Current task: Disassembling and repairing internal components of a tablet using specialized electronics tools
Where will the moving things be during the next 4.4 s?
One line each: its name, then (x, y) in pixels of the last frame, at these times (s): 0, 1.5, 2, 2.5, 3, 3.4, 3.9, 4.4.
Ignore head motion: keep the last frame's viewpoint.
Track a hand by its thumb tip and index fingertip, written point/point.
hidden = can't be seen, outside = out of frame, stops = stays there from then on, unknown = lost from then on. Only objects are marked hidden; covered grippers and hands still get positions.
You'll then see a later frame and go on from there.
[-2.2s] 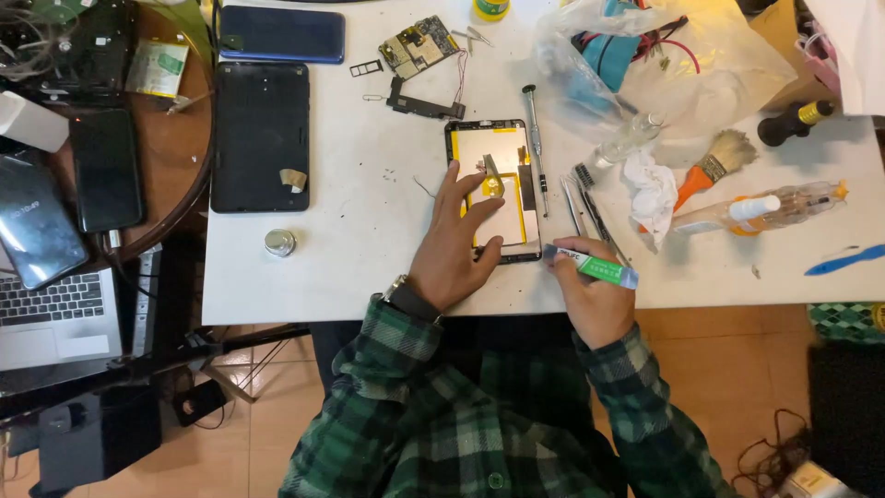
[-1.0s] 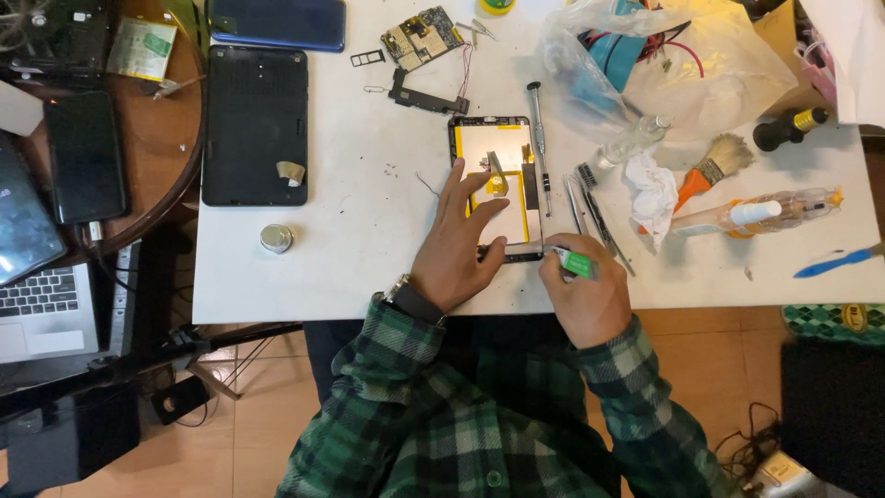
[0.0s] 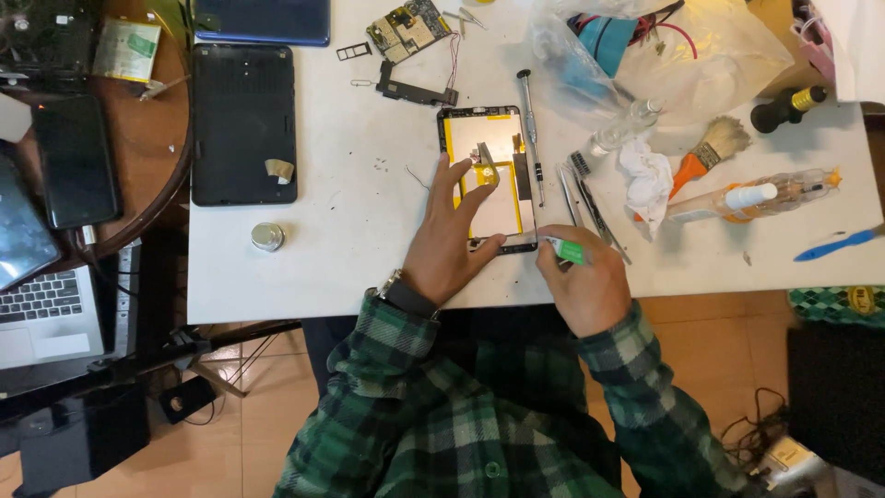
green and white glue tube: (567, 250) (581, 275) (570, 270) (575, 231) (569, 258) (569, 266) (558, 299) (549, 300)
right hand: (550, 240)/(544, 226) (550, 259)/(548, 247) (548, 258)/(541, 250) (550, 239)/(540, 234) (550, 251)/(537, 245) (548, 259)/(538, 246) (546, 279)/(540, 260) (532, 280)/(540, 257)

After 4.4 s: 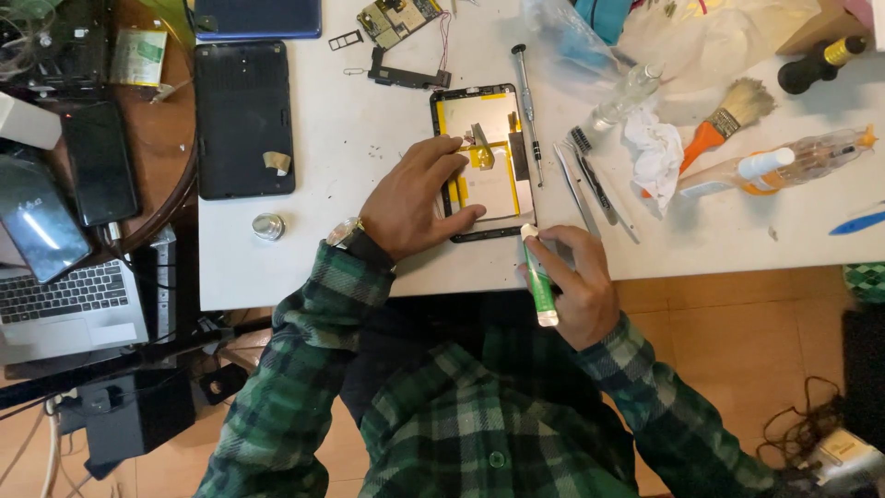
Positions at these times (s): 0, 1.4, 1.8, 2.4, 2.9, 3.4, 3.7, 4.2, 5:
green and white glue tube: (539, 281) (537, 221) (538, 230) (544, 227) (552, 216) (550, 217) (548, 218) (550, 217) (510, 199)
left hand: (481, 211)/(467, 165) (455, 231)/(453, 221) (456, 232)/(456, 227) (389, 192)/(391, 201) (328, 194)/(342, 197) (330, 168)/(337, 174) (369, 158)/(366, 162) (323, 153)/(339, 146) (440, 232)/(442, 205)
right hand: (523, 262)/(529, 237) (512, 226)/(517, 212) (515, 232)/(518, 219) (519, 226)/(524, 217) (525, 215)/(526, 207) (523, 215)/(526, 207) (527, 215)/(531, 205) (528, 215)/(532, 206) (503, 195)/(492, 186)

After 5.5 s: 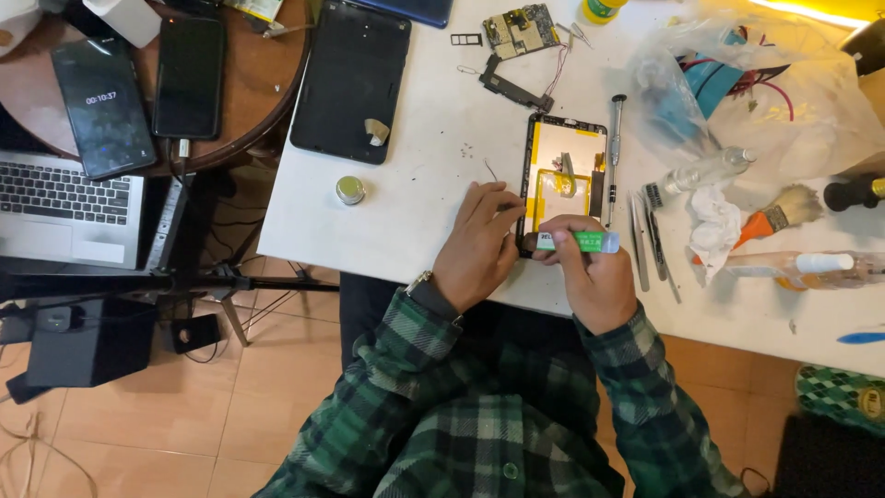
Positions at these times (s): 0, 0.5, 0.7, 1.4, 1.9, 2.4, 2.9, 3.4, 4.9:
green and white glue tube: (578, 242) (571, 237) (575, 235) (551, 199) (547, 215) (678, 177) (680, 129) stops
left hand: (510, 236)/(522, 213) (515, 236)/(522, 213) (514, 237)/(522, 214) (512, 232)/(522, 215) (514, 235)/(523, 214) (526, 219)/(530, 202) (558, 156)/(559, 144) (555, 155)/(558, 142) (592, 151)/(600, 133)
right hand: (561, 230)/(546, 227) (558, 226)/(551, 221) (560, 223)/(548, 219) (525, 202)/(531, 206) (518, 215)/(532, 209) (643, 171)/(647, 166) (653, 129)/(671, 125) (655, 128)/(678, 121) (673, 126)/(695, 117)

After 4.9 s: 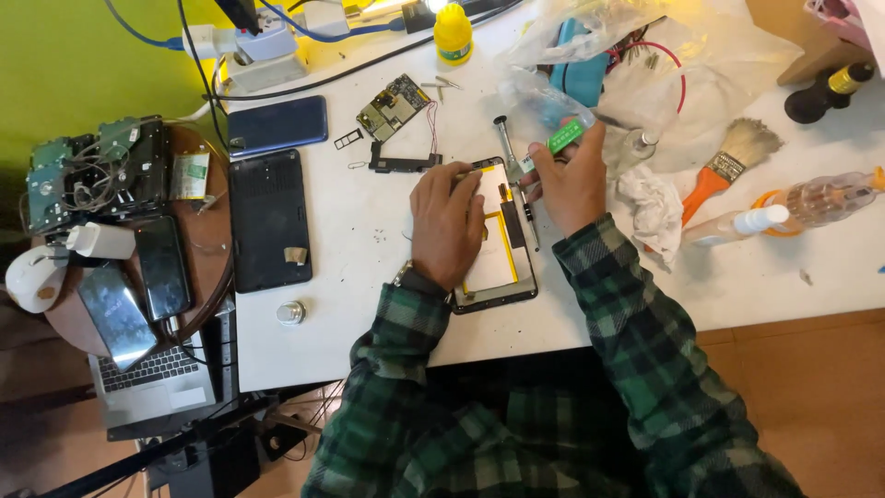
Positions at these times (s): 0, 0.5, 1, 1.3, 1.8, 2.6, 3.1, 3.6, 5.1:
green and white glue tube: (556, 141) (562, 139) (548, 143) (558, 141) (542, 152) (532, 155) (520, 147) (495, 152) (510, 168)
left hand: (479, 195)/(479, 175) (492, 176)/(499, 161) (476, 155)/(485, 168) (468, 149)/(471, 159) (453, 148)/(462, 159) (454, 147)/(467, 162) (451, 150)/(466, 163) (464, 148)/(470, 166) (453, 145)/(458, 163)
right hand: (539, 142)/(563, 120) (546, 145)/(595, 97) (538, 149)/(576, 98) (554, 136)/(603, 95) (531, 148)/(582, 98) (522, 154)/(565, 109) (509, 147)/(543, 95) (486, 155)/(496, 108) (503, 170)/(506, 146)

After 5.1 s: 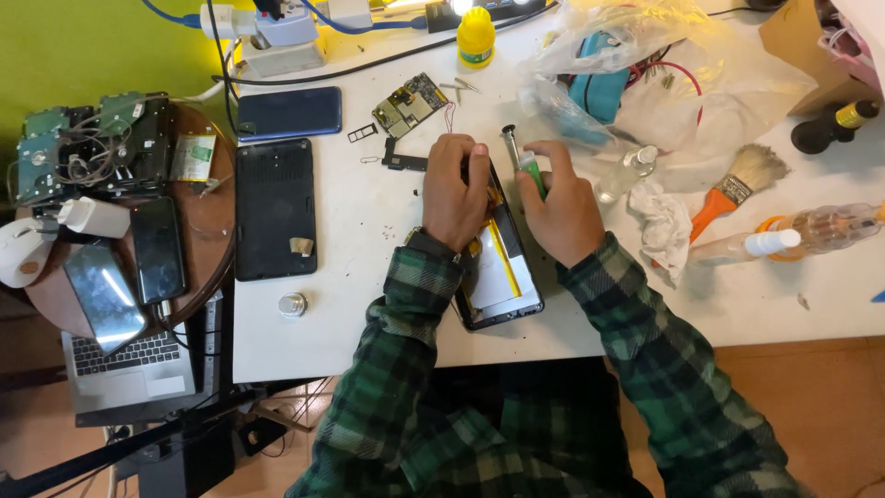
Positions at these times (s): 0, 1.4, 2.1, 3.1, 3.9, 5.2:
green and white glue tube: (531, 172) hidden hidden (547, 184) (529, 193) (521, 183)
opened tablet with yellow-taped battery: (491, 249) (501, 250) (493, 247) (488, 262) (485, 263) (473, 255)
left hand: (478, 144)/(480, 163) (474, 139)/(480, 157) (487, 142)/(500, 156) (499, 184)/(516, 186) (491, 188)/(510, 187) (412, 199)/(425, 182)
right hand: (524, 174)/(528, 150) (501, 175)/(480, 153) (510, 171)/(491, 153) (542, 186)/(539, 167) (502, 204)/(523, 187) (503, 186)/(511, 174)

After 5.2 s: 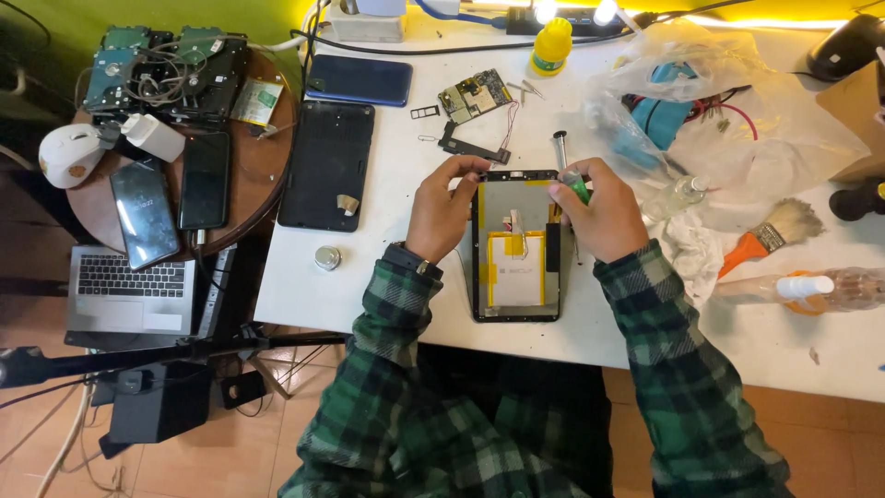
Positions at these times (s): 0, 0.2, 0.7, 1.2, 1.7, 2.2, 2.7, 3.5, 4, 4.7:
green and white glue tube: (575, 187) (571, 189) (570, 193) (565, 194) (568, 175) (545, 147) (546, 145) (538, 143) (513, 143) (507, 150)
left hand: (472, 178)/(488, 165) (464, 191)/(467, 179) (468, 197)/(482, 184) (469, 207)/(484, 193) (470, 202)/(486, 184) (471, 203)/(484, 185) (470, 195)/(482, 184) stops
right hand: (558, 186)/(566, 177) (555, 187)/(558, 184) (551, 191)/(556, 187) (548, 192)/(556, 181) (554, 168)/(557, 151) (577, 122)/(582, 115) (570, 119)/(571, 115) (548, 127)/(558, 116) (510, 143)/(518, 107) (505, 146)/(508, 113)

